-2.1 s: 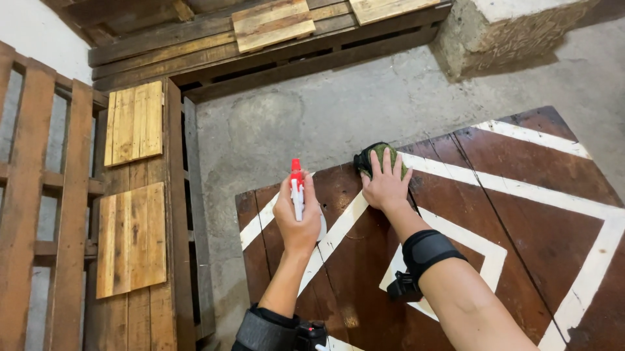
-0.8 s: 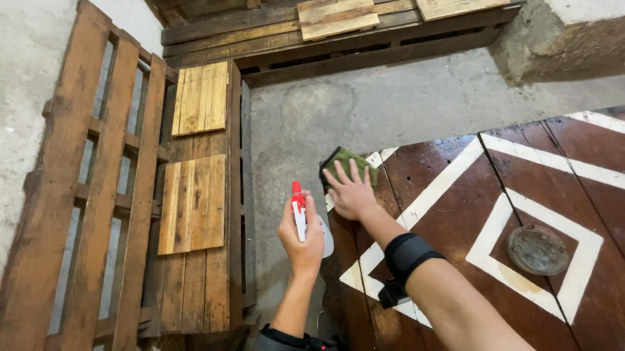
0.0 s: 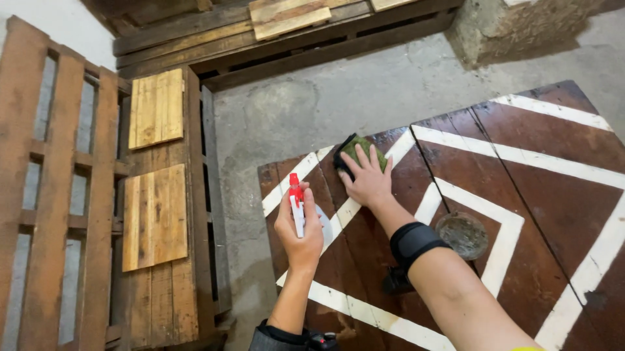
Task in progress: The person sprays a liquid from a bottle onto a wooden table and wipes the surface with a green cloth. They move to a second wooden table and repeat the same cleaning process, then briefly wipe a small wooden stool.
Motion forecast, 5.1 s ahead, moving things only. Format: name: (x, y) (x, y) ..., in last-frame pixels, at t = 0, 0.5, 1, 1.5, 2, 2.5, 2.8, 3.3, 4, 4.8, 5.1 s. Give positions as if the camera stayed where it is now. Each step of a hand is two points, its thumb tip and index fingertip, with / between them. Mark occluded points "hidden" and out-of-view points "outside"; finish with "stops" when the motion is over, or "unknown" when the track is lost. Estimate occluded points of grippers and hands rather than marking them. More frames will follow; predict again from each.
white spray bottle with red nozzle: (300, 210) (311, 215) (253, 237) (224, 257) (244, 258) (292, 254) (306, 249) (272, 262) (234, 281) (309, 261) (338, 249)
green cloth with black trim: (358, 156) (406, 162) (357, 182) (321, 190) (299, 216) (360, 186) (405, 178) (384, 206) (309, 216) (361, 210) (377, 199)
left hand: (309, 192)/(306, 185) (321, 199)/(319, 191) (259, 221)/(259, 213) (231, 240)/(231, 233) (250, 242)/(248, 233) (300, 237)/(296, 227) (315, 232)/(312, 222) (280, 246)/(280, 236) (237, 264)/(239, 254) (318, 246)/(314, 236) (348, 231)/(344, 221)
right hand: (341, 174)/(343, 152) (385, 178)/(395, 155) (338, 200)/(342, 178) (306, 210)/(305, 187) (289, 246)/(284, 220) (352, 208)/(349, 186) (390, 197)/(396, 173) (362, 223)/(371, 199) (293, 239)/(291, 214) (352, 235)/(346, 212) (365, 221)/(362, 198)

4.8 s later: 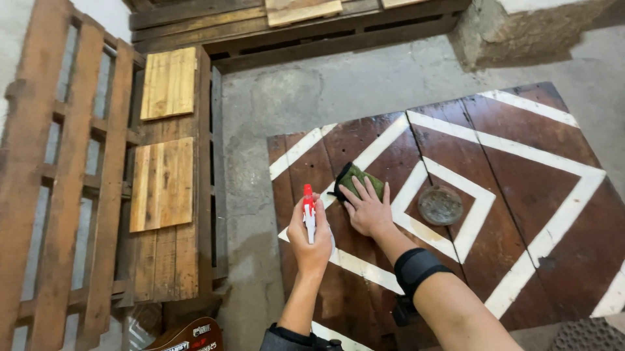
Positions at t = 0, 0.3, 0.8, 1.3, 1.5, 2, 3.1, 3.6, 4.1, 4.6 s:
white spray bottle with red nozzle: (311, 216) (336, 206) (337, 213) (274, 243) (264, 251) (271, 254) (315, 254) (267, 262) (268, 262) (331, 268)
green cloth with black trim: (355, 183) (370, 174) (389, 173) (353, 197) (329, 201) (308, 223) (378, 213) (347, 213) (311, 231) (368, 236)
left hand: (319, 203)/(315, 196) (345, 191)/(342, 184) (347, 198)/(346, 192) (281, 228)/(279, 221) (271, 236)/(271, 229) (279, 240)/(276, 233) (324, 239)/(323, 229) (274, 246)/(273, 239) (274, 247)/(271, 239) (339, 253)/(335, 241)
right hand: (346, 205)/(342, 185) (358, 193)/(357, 173) (368, 187)/(379, 167) (330, 216)/(336, 192) (315, 224)/(312, 198) (297, 257)/(292, 231) (364, 234)/(373, 211) (332, 235)/(336, 210) (306, 267)/(294, 243) (361, 263)/(359, 238)

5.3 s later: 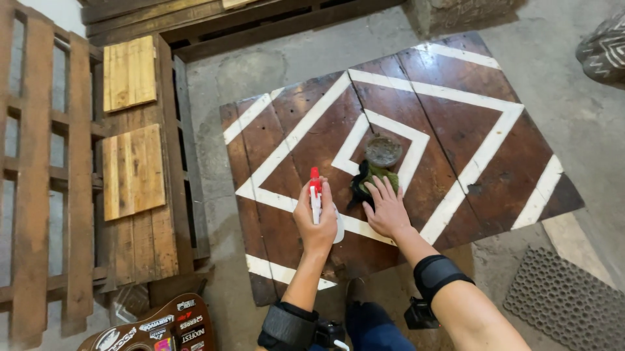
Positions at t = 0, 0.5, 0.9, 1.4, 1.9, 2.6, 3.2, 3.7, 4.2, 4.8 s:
white spray bottle with red nozzle: (317, 200) (237, 208) (212, 218) (223, 225) (295, 232) (267, 248) (194, 278) (210, 276) (288, 276) (281, 277)
green cloth with black trim: (374, 181) (328, 171) (286, 176) (272, 208) (353, 192) (359, 207) (279, 216) (268, 246) (351, 212) (377, 224)
left hand: (326, 185)/(324, 178) (241, 193)/(241, 187) (215, 203)/(215, 197) (228, 211)/(226, 204) (302, 216)/(302, 208) (273, 233)/(271, 225) (198, 261)/(198, 253) (215, 261)/(213, 251) (294, 260)/(290, 249) (286, 261)/(284, 251)
right hand: (365, 204)/(368, 182) (311, 194)/(314, 170) (275, 203)/(273, 179) (269, 241)/(260, 224) (343, 214)/(341, 193) (337, 232)/(347, 206) (267, 247)/(266, 221) (266, 279)/(255, 261) (344, 237)/(340, 216) (354, 245)/(366, 222)

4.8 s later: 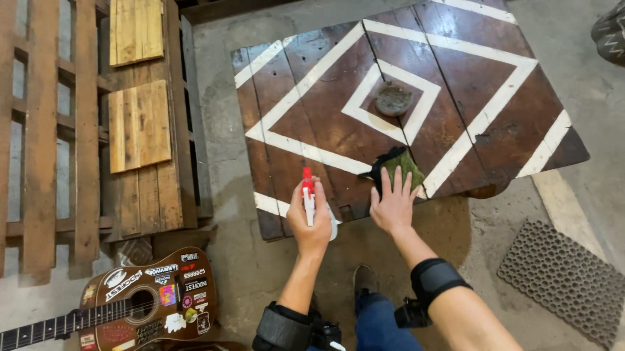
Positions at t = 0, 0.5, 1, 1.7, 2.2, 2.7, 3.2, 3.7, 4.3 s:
white spray bottle with red nozzle: (311, 201) (239, 218) (221, 242) (266, 261) (338, 245) (376, 228) (404, 151) (409, 127) (399, 150)
green cloth with black trim: (396, 170) (346, 174) (290, 185) (323, 206) (407, 188) (408, 189) (426, 168) (420, 152) (393, 146)
left hand: (317, 185)/(314, 178) (244, 202)/(242, 195) (225, 227)/(223, 218) (268, 242)/(266, 233) (344, 227)/(338, 217) (385, 208)/(380, 199) (420, 132)/(416, 132) (421, 108)/(415, 104) (408, 131)/(400, 127)
right hand: (374, 191)/(385, 168) (326, 197)/(334, 174) (286, 215)/(276, 192) (340, 230)/(317, 215) (425, 212)/(401, 193) (422, 203)/(414, 182) (424, 173)/(427, 155) (415, 159)/(423, 128) (384, 167)/(377, 143)

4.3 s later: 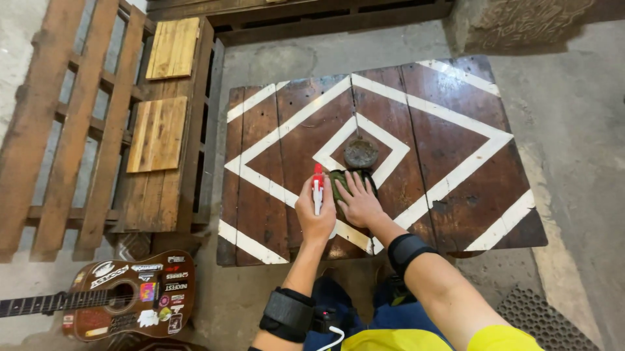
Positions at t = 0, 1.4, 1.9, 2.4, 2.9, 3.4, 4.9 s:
white spray bottle with red nozzle: (318, 194) (367, 159) (346, 163) (318, 180) (285, 199) (295, 207) (285, 238)
green cloth with black trim: (351, 184) (404, 152) (392, 132) (393, 158) (346, 174) (348, 183) (342, 193)
left hand: (327, 179)/(324, 174) (375, 144)/(372, 140) (352, 148)/(349, 144) (324, 166)/(323, 161) (291, 186)/(290, 179) (302, 194)/(302, 187) (292, 225)/(291, 217)
right hand: (339, 202)/(337, 179) (392, 170)/(393, 148) (382, 150)/(379, 129) (373, 173)/(385, 152) (331, 192)/(337, 169) (342, 205)/(341, 182) (327, 215)/(328, 193)

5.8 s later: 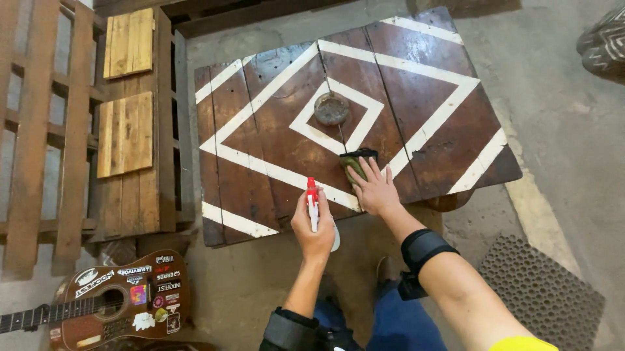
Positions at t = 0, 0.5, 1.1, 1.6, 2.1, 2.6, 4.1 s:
white spray bottle with red nozzle: (314, 209) (340, 206) (274, 242) (249, 257) (338, 204) (412, 155) (418, 161)
green cloth with black trim: (358, 165) (396, 169) (334, 191) (304, 215) (393, 180) (444, 148) (468, 117)
left hand: (319, 192)/(318, 187) (348, 192)/(346, 185) (279, 228)/(278, 219) (254, 242)/(254, 234) (349, 188)/(347, 181) (425, 136)/(420, 137) (441, 144)/(420, 145)
right hand: (354, 188)/(349, 167) (386, 193)/(387, 170) (321, 213)/(323, 194) (313, 231)/(304, 209) (395, 187)/(395, 170) (449, 152)/(449, 136) (476, 118)/(475, 104)

